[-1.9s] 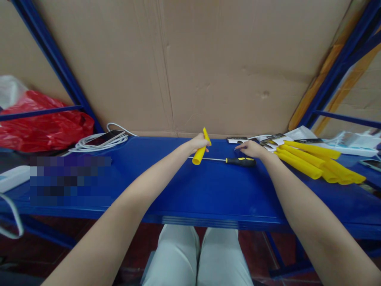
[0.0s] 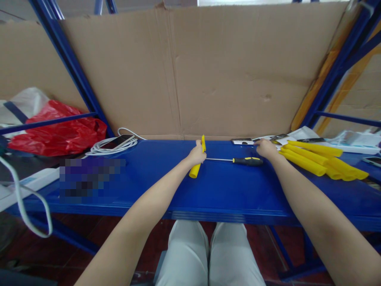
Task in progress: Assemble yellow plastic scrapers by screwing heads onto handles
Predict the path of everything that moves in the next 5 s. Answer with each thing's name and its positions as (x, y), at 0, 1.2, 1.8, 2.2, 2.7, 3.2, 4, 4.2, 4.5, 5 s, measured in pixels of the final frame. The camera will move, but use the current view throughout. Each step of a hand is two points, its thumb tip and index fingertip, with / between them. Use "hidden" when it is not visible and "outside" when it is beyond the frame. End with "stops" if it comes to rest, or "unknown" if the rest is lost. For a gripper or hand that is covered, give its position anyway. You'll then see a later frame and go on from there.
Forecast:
black and yellow screwdriver: (236, 160) (236, 160) (236, 160) (236, 160) (235, 161) (239, 151) (243, 137) stops
right hand: (258, 147)/(252, 144) (252, 151)/(244, 146) (252, 148)/(245, 144) (252, 145)/(246, 143) (245, 163)/(243, 162) (249, 154)/(246, 151) (252, 139)/(250, 136) stops

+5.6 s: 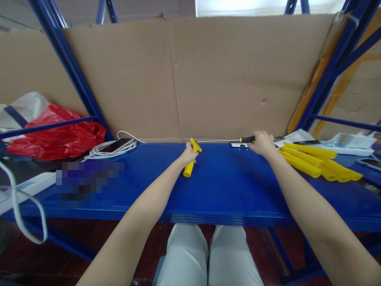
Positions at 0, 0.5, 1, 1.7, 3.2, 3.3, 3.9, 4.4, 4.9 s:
black and yellow screwdriver: (240, 140) (240, 140) (240, 141) (244, 141) (246, 145) stops
right hand: (249, 142)/(247, 139) (249, 143)/(247, 139) (248, 142)/(247, 139) (252, 141)/(253, 139) (250, 148)/(254, 144) (250, 149)/(254, 144) (252, 149)/(256, 143) (253, 149)/(256, 144) (254, 147)/(256, 144)

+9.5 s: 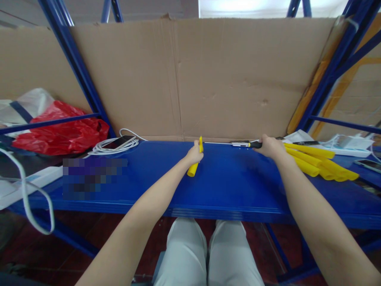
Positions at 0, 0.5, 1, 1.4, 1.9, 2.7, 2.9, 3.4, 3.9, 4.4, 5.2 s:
black and yellow screwdriver: (248, 145) (248, 145) (248, 145) (248, 146) (249, 147) (248, 147) (249, 146) (253, 149) (243, 155) (230, 161) (230, 161)
left hand: (200, 154)/(200, 144) (200, 154)/(200, 144) (201, 154)/(200, 144) (201, 154)/(200, 144) (201, 154)/(201, 144) (201, 154)/(201, 144) (201, 154)/(200, 144) (201, 154)/(201, 143) (204, 153)/(204, 143) (209, 154)/(211, 143) (209, 155)/(212, 145)
right hand: (253, 148)/(258, 143) (256, 148)/(256, 144) (255, 148)/(253, 145) (254, 150)/(253, 145) (254, 150)/(253, 146) (254, 150)/(252, 147) (253, 150)/(254, 146) (258, 151)/(259, 148) (248, 158)/(246, 155) (231, 164)/(228, 161) (213, 144)/(213, 146)

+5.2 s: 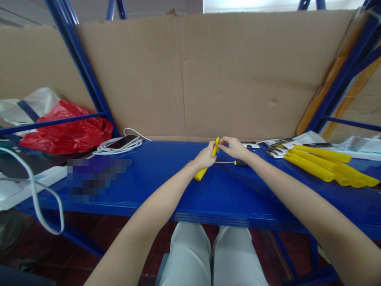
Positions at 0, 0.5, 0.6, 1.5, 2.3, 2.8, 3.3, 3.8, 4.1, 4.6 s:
yellow plastic scraper handle: (207, 162) (208, 162) (209, 162) (207, 163) (226, 156) (247, 153) (235, 150) (217, 145) (216, 153) (218, 153)
left hand: (215, 157)/(218, 146) (217, 158)/(220, 145) (217, 158)/(220, 146) (215, 159)/(217, 146) (236, 151)/(234, 141) (255, 148)/(254, 147) (244, 145)/(241, 140) (213, 149)/(224, 137) (211, 156)/(226, 149) (213, 157)/(229, 152)
right hand: (218, 145)/(219, 147) (222, 145)/(222, 147) (224, 146)/(223, 148) (257, 150)/(255, 152) (257, 150)/(256, 150) (266, 145)/(263, 145) (258, 147)/(253, 147) (251, 153)/(242, 154) (256, 146)/(248, 147) (261, 151)/(253, 147)

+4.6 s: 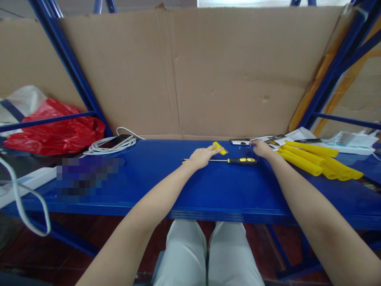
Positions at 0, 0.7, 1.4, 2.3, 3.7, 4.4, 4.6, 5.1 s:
thin metal scraper blade: (225, 151) (225, 151) (225, 151) (225, 151) (225, 151) (229, 150) (230, 150) (258, 145)
right hand: (255, 148)/(247, 144) (253, 149)/(248, 147) (251, 148)/(245, 145) (244, 149)/(237, 150) (248, 148)/(240, 146) (226, 145)/(227, 150) (223, 146)/(226, 151) (255, 141)/(256, 146)

